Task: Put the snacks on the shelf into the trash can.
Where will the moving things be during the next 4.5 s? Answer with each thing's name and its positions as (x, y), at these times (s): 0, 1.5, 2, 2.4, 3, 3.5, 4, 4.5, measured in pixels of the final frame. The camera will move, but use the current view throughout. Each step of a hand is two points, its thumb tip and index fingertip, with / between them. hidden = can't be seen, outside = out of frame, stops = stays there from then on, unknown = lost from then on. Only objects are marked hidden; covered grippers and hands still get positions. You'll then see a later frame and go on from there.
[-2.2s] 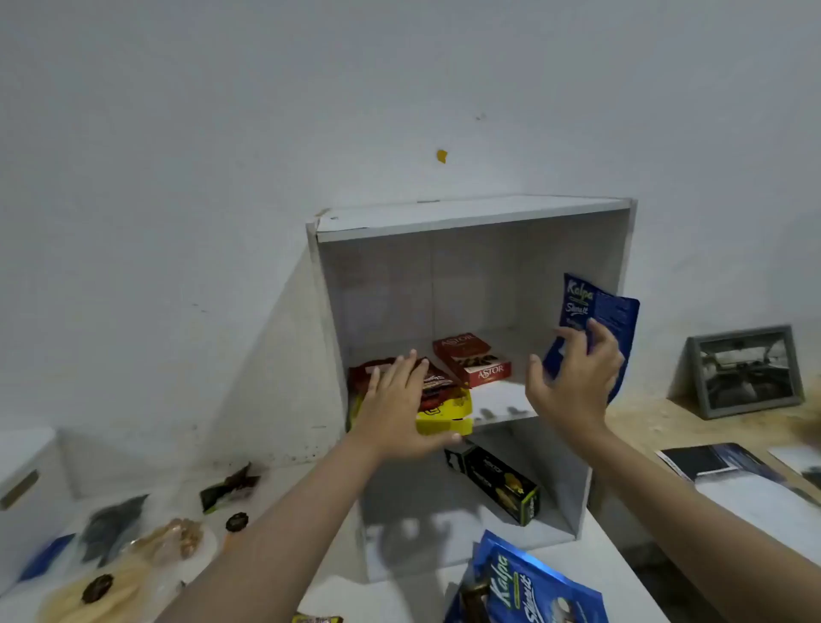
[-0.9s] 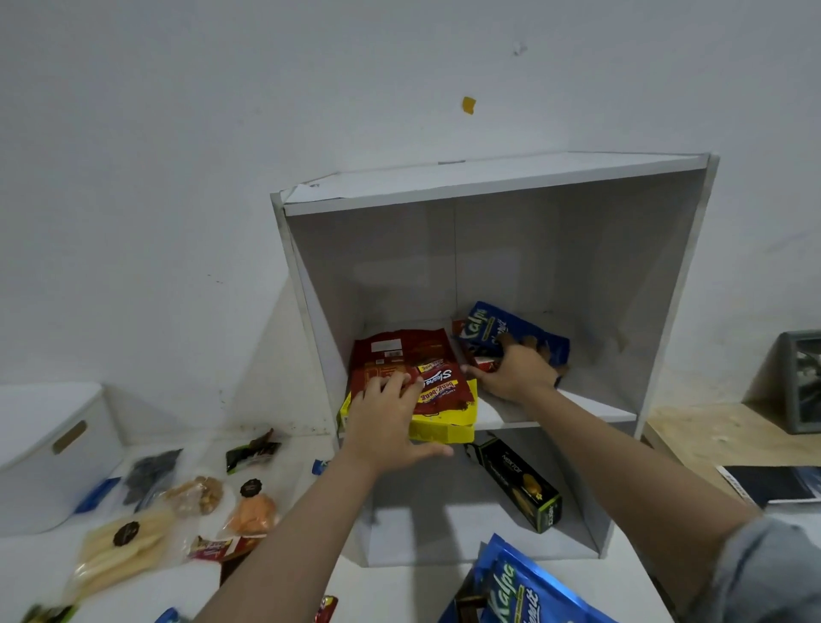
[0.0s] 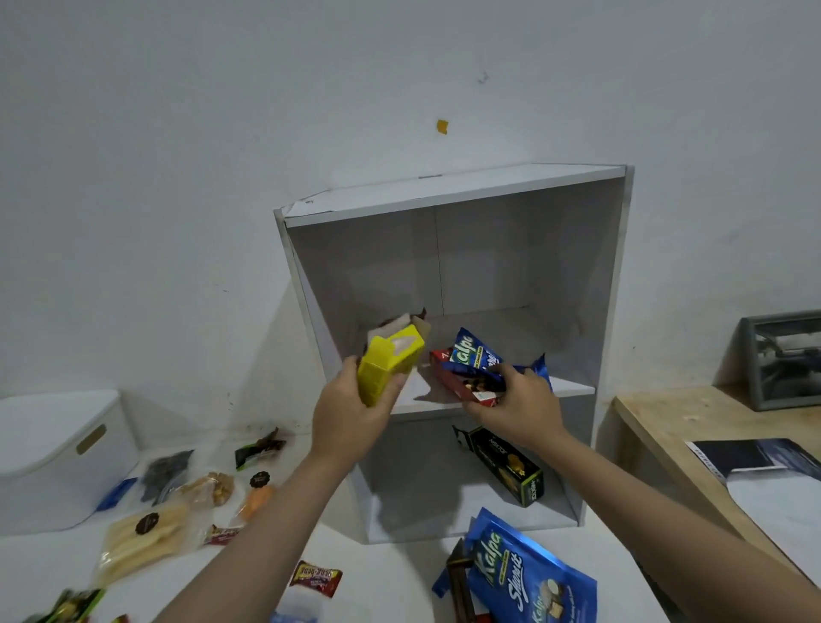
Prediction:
yellow box with dark red snack pouch: (389, 355) outside outside outside outside outside outside outside
blue Kalpa pouch: (485, 360) outside outside outside outside outside outside outside
red snack box: (459, 379) outside outside outside outside outside outside hidden
right hand: (463, 397)/(485, 378) outside outside outside outside outside outside outside

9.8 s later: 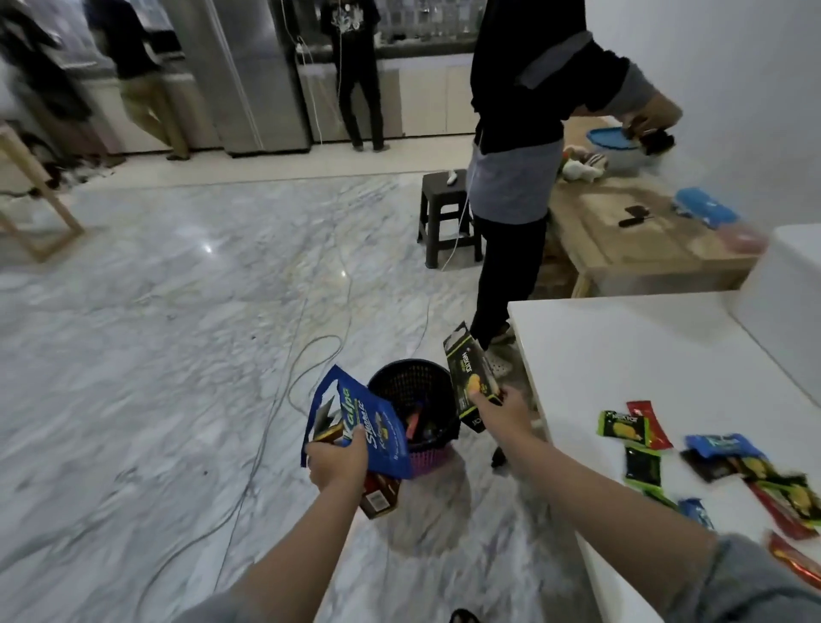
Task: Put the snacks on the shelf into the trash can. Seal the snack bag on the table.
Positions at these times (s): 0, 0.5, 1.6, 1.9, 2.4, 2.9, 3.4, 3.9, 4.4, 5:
blue Kalpa pouch with brown box: (362, 433) (372, 425) (403, 389) (405, 390) (410, 401) (410, 401) hidden hidden hidden hidden
black Nextar box: (471, 375) (445, 372) (421, 369) (421, 369) hidden hidden hidden hidden hidden hidden
left hand: (361, 423)/(334, 443) (376, 403)/(347, 420) (401, 363)/(397, 379) (413, 360)/(407, 380) (466, 329)/(456, 334) (668, 401)/(651, 402) outside outside outside outside
right hand: (469, 385)/(490, 388) (454, 363)/(481, 371) (433, 344)/(447, 351) (436, 337)/(448, 343) (482, 320)/(494, 322) (722, 421)/(737, 424) outside outside outside outside

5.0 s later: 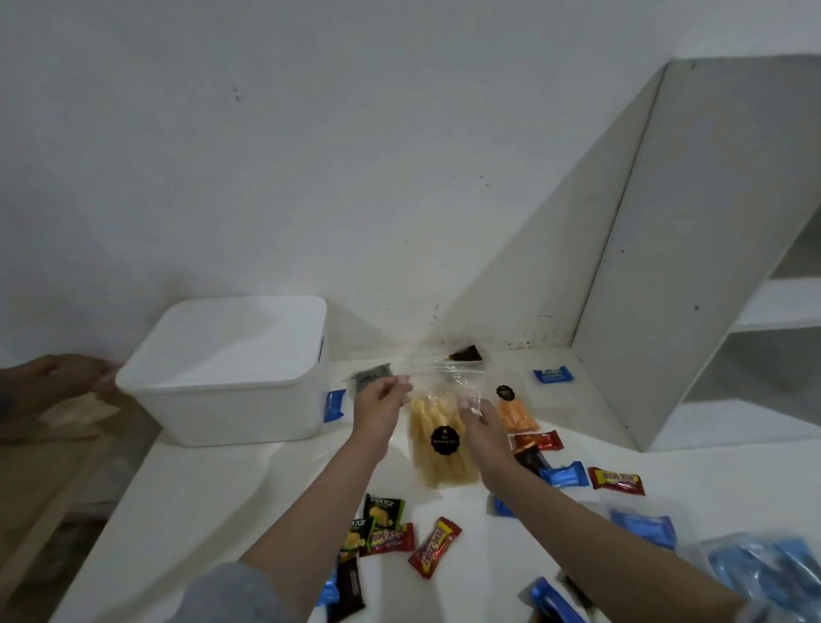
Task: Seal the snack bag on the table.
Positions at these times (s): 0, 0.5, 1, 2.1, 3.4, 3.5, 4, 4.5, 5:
clear bag of yellow snack sticks: (444, 437) (466, 429) (494, 430) (507, 434) (497, 437) (496, 435) (498, 442) (487, 441) (489, 444)
left hand: (404, 377)/(408, 381) (452, 368)/(459, 370) (478, 367)/(479, 370) (487, 364)/(489, 368) (480, 375)/(482, 380) (472, 371)/(477, 377) (487, 378)/(485, 382) (477, 373)/(476, 380) (476, 379)/(474, 385)
right hand: (465, 399)/(460, 398) (486, 379)/(496, 349) (493, 368)/(493, 370) (506, 366)/(504, 365) (490, 373)/(490, 374) (493, 374)/(493, 368) (495, 380)/(496, 384) (488, 376)/(487, 380) (486, 380)/(488, 381)

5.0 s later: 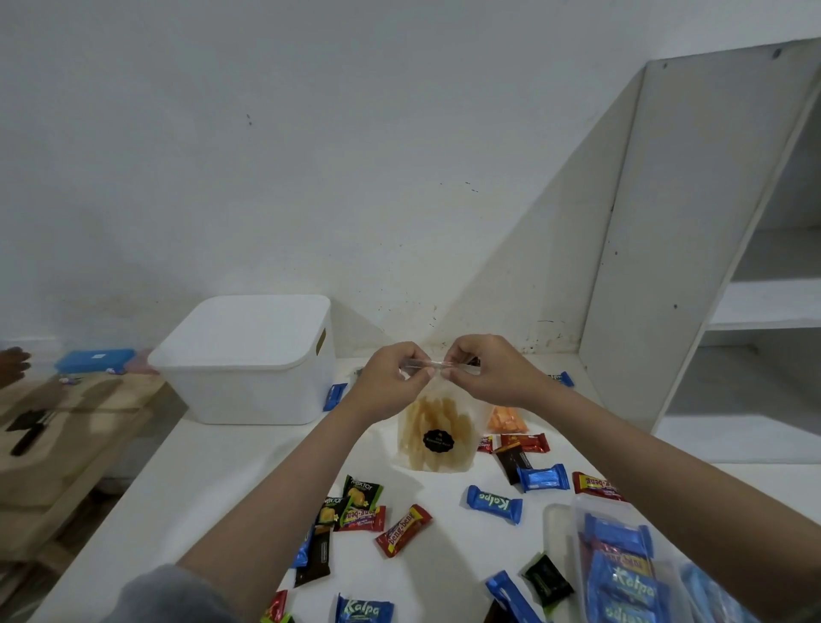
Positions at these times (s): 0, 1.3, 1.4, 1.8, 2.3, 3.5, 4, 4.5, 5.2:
clear bag of yellow snack sticks: (439, 429) (450, 433) (453, 433) (450, 439) (449, 437) (457, 438) (457, 433) (463, 430) (464, 441)
left hand: (432, 368)/(429, 374) (436, 376)/(434, 382) (437, 377)/(438, 381) (446, 376)/(446, 381) (439, 376)/(438, 381) (445, 369)/(442, 375) (449, 367)/(440, 377) (448, 368)/(442, 377) (442, 406)/(442, 410)
right hand: (440, 369)/(444, 370) (454, 374)/(460, 379) (455, 375)/(460, 379) (449, 375)/(455, 381) (452, 372)/(457, 374) (456, 362)/(460, 371) (453, 362)/(451, 369) (464, 364)/(462, 368) (472, 366)/(475, 368)

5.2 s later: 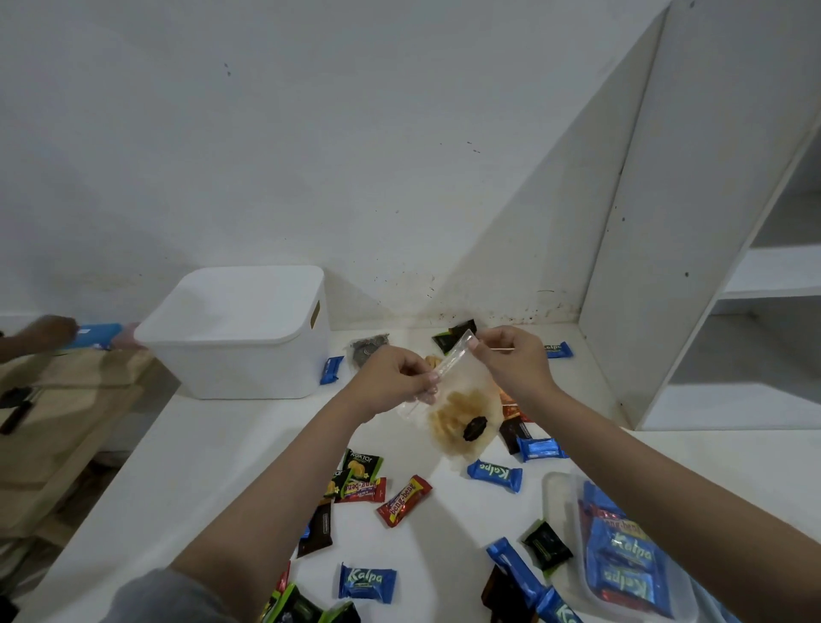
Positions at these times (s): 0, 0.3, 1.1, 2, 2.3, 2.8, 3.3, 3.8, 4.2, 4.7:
clear bag of yellow snack sticks: (462, 414) (459, 420) (450, 402) (447, 445) (455, 481) (459, 503) stops
clear bag of orange snacks: (508, 401) (508, 401) (508, 401) (508, 401) (508, 401) (508, 401) (499, 301) (524, 256) (570, 301) (619, 415)
left hand: (439, 378)/(439, 382) (454, 386)/(447, 390) (445, 387)/(445, 390) (432, 383)/(413, 369) (451, 463)/(427, 438) (469, 454)/(426, 413) (496, 381)/(477, 375) (499, 363)/(489, 356) (492, 411)/(480, 396) (457, 380)/(459, 374)
right hand: (470, 337)/(473, 340) (450, 357)/(460, 381) (464, 376)/(459, 380) (467, 396)/(468, 400) (474, 411)/(476, 412) (491, 415)/(500, 401) (503, 386)/(515, 374) (509, 389)/(513, 362) (529, 364)/(527, 361) (532, 386)/(526, 391)

